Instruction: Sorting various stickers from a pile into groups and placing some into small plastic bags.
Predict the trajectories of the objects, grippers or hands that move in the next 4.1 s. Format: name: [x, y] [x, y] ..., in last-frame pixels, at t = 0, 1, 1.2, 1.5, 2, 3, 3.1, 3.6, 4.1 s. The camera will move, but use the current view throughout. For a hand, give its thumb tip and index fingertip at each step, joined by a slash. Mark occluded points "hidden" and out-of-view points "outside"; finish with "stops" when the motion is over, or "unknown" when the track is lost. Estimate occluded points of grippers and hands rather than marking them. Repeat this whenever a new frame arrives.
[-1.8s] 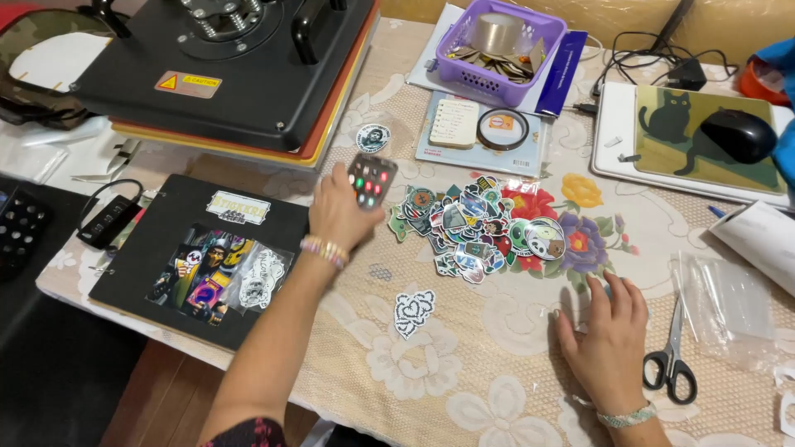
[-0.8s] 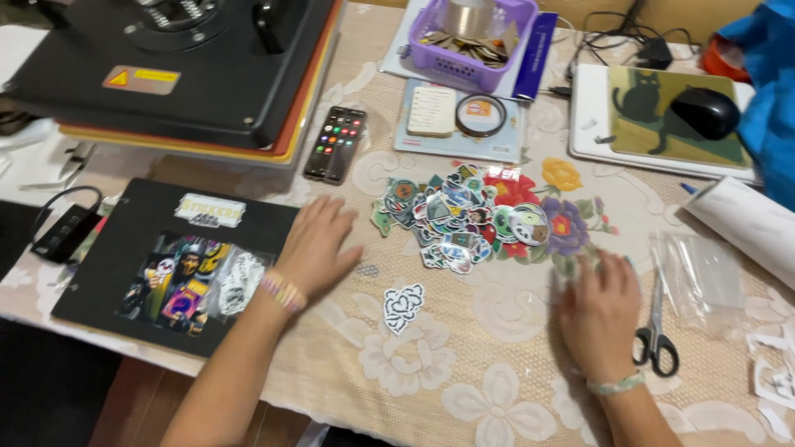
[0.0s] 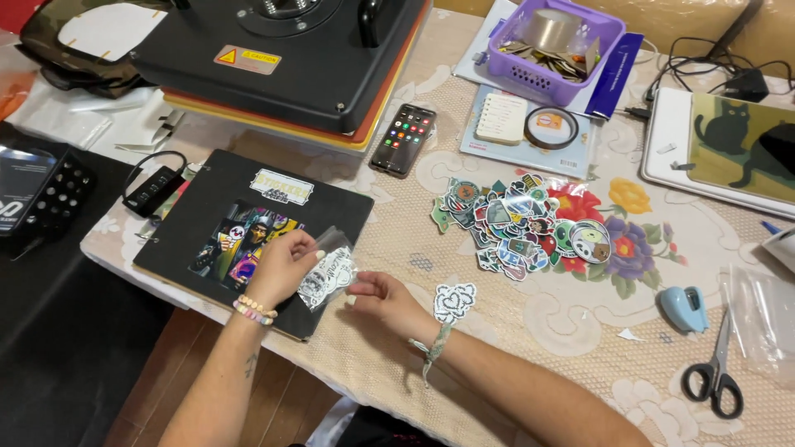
small plastic bag of black-and-white stickers: [327, 272] [503, 284] [588, 248] [738, 167] [725, 163] stops
pack of clear plastic bags: [765, 320] [765, 320] [765, 320] [765, 320] [765, 320] [765, 320] [765, 320] [765, 320] [780, 309]
stack of black-and-white heart stickers: [453, 302] [453, 302] [453, 302] [453, 302] [460, 299] [556, 362] stops
left hand: [320, 260]/[320, 251] [511, 282]/[504, 249] [509, 284]/[505, 239] [469, 283]/[466, 250] [464, 311]/[456, 267] [554, 338]/[542, 289] [536, 332]/[527, 284] [559, 321]/[566, 290] [509, 322]/[513, 311]
right hand: [354, 303]/[359, 277] [521, 280]/[523, 263] [619, 251]/[623, 230] [777, 172]/[785, 155] [717, 159]/[759, 120] [681, 382]/[693, 357] [684, 353]/[720, 318] [653, 350]/[665, 315] [763, 335]/[794, 356]

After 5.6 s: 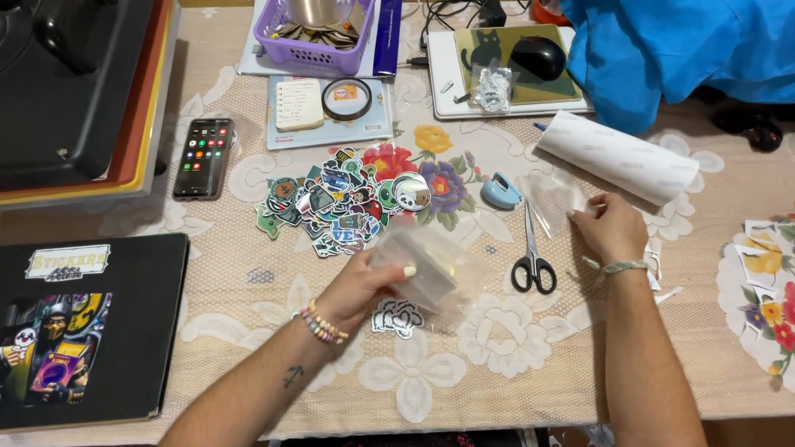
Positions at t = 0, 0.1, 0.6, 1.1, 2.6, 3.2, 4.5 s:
pack of clear plastic bags: [426, 267] [431, 263] [597, 226] [562, 228] stops
single empty clear plastic bag: [554, 199] [557, 202] [706, 136] [495, 230] [429, 379] stops
single black-and-white heart sticker: [301, 319] [301, 319] [301, 319] [301, 319] [301, 319] [304, 321] [381, 315]
left hand: [413, 266]/[416, 258] [428, 267]/[425, 246] [590, 227]/[581, 215] [439, 159]/[514, 211] [350, 355]/[349, 339] [308, 329]/[303, 313] [377, 330]/[373, 306]
right hand: [568, 218]/[588, 209] [585, 203]/[593, 199] outside [555, 191]/[548, 180] [402, 321]/[394, 294] [410, 329]/[391, 295] [400, 326]/[394, 292]

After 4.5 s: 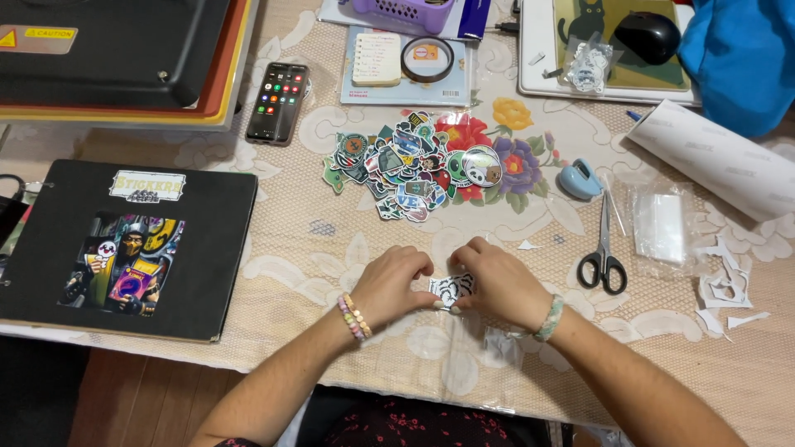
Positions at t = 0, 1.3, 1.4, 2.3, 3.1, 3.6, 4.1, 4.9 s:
single empty clear plastic bag: [481, 360] [481, 360] [481, 360] [481, 360] [481, 360] [481, 360] [473, 354] [506, 123]
stack of black-and-white heart stickers: [451, 291] [440, 261] [438, 259] [437, 259] [460, 243] [503, 214] [534, 225] [601, 216]
left hand: [431, 303]/[430, 278] [432, 273]/[431, 259] [431, 272]/[429, 257] [431, 266]/[430, 253] [428, 215]/[391, 156] [468, 315]/[443, 272] [434, 326]/[455, 304] [500, 90]/[534, 80]
right hand: [457, 303]/[453, 268] [453, 262]/[450, 241] [446, 262]/[446, 241] [438, 264]/[438, 244] [460, 244]/[462, 232] [505, 213]/[506, 208] [538, 231]/[534, 219] [603, 214]/[607, 208]

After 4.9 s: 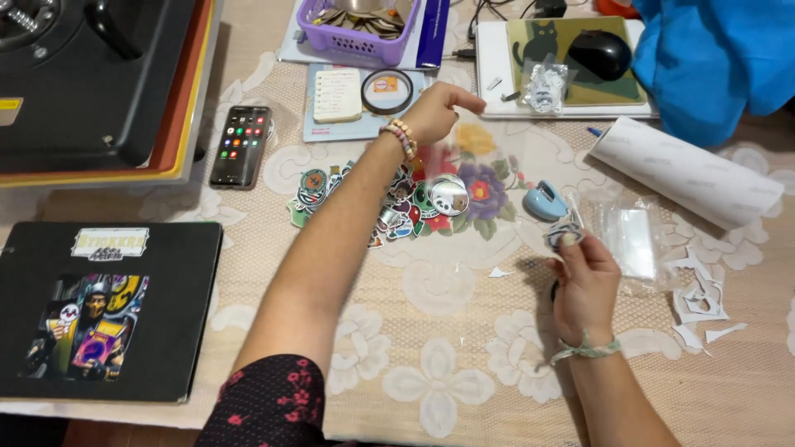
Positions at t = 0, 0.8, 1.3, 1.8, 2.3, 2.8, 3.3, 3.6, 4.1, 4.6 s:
stack of black-and-white heart stickers: [564, 235] [455, 283] [352, 317] [378, 291] [389, 314] stops
pile of colorful stickers: [388, 199] [388, 199] [388, 199] [388, 199] [388, 199] [364, 195] [351, 201] [366, 194] stops
round green sticker with orange center: [313, 181] [313, 181] [313, 181] [313, 181] [313, 181] [313, 181] [313, 181] [312, 177] [298, 151] [311, 212]
left hand: [456, 115]/[487, 104] [185, 428]/[192, 344] [169, 416]/[179, 388] [177, 422]/[195, 382] [350, 238]/[355, 226] [308, 221]/[293, 203] [312, 223]/[290, 192] [307, 222]/[275, 184] [270, 201]/[225, 178] [294, 214]/[302, 186]
right hand: [565, 234]/[569, 227] [454, 287]/[446, 277] [342, 320]/[334, 316] [369, 296]/[366, 277] [387, 321]/[378, 297] [401, 208]/[409, 204] [359, 178]/[356, 161] [311, 194]/[312, 169] [303, 153]/[301, 140] [310, 213]/[318, 196]

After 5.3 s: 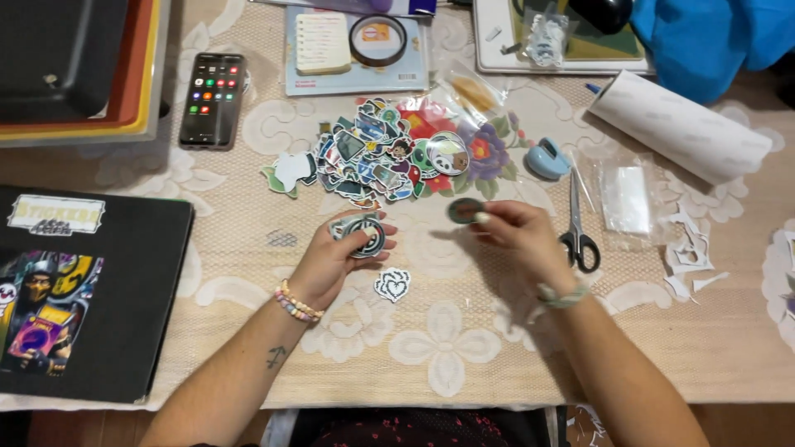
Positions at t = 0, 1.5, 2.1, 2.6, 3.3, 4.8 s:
black-handled scissors: [575, 230] [576, 211] [581, 229] stops
round green sticker with orange center: [466, 211] [519, 262] [519, 262] [519, 262] hidden hidden
round striped sticker: [365, 238] [529, 260] [529, 260] [529, 261] hidden hidden
round teal sticker with orange center: hidden [393, 258] [453, 251] [525, 265] stops
purple cartoon character sticker: hidden hidden [387, 247] [392, 255] [524, 239] [530, 246]
pale green character sticker: hidden hidden hidden hidden [391, 247] [537, 261]
rectangular green-and-white sticker: hidden hidden hidden hidden [370, 241] [409, 256]
left hand: [370, 234]/[380, 213] [396, 248]/[412, 235] [396, 245]/[407, 235] [407, 262]/[411, 240] [388, 250]/[402, 234] [411, 268]/[412, 257]
right hand: [479, 220]/[479, 207] [528, 247]/[542, 230] [462, 246]/[460, 224] [426, 280]/[434, 248] [518, 251]/[528, 226] [422, 262]/[417, 245]

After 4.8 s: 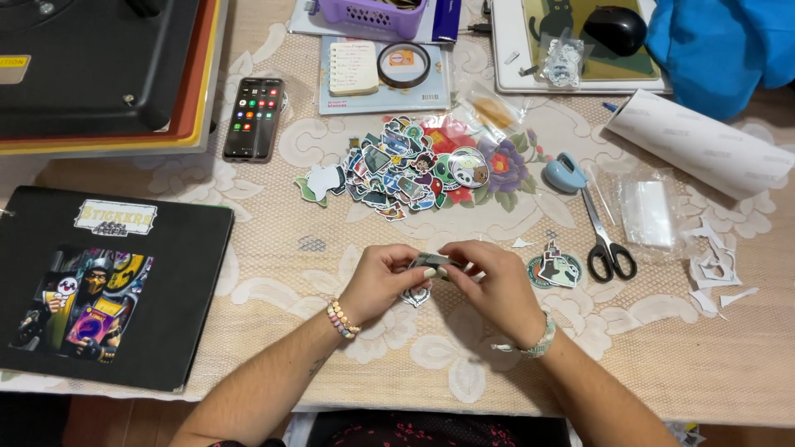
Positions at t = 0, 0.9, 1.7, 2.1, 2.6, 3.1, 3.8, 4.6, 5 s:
rectangular green-and-white sticker: [432, 261] [411, 207] [348, 68] stops
green Yoda sticker: [320, 183] [320, 183] [320, 183] [322, 183] [324, 184] [458, 236] [434, 253] [583, 260] [577, 261]
small green sticker: hidden hidden hidden hidden [302, 178] [401, 237] [423, 257] [576, 269] [573, 269]
left hand: [434, 274]/[435, 264] [400, 216]/[404, 219] [345, 170]/[338, 152] [316, 202]/[329, 181] [312, 185]/[313, 166] [402, 237]/[407, 229] [424, 256]/[424, 242] [340, 194]/[323, 168] [326, 196]/[316, 170]
right hand: [444, 268]/[440, 252] [447, 269]/[454, 249] [449, 272]/[450, 270] [452, 271]/[451, 269] [446, 270]/[445, 269] [459, 249]/[462, 239] [450, 265]/[435, 238] [597, 262]/[588, 233] [592, 260]/[580, 243]

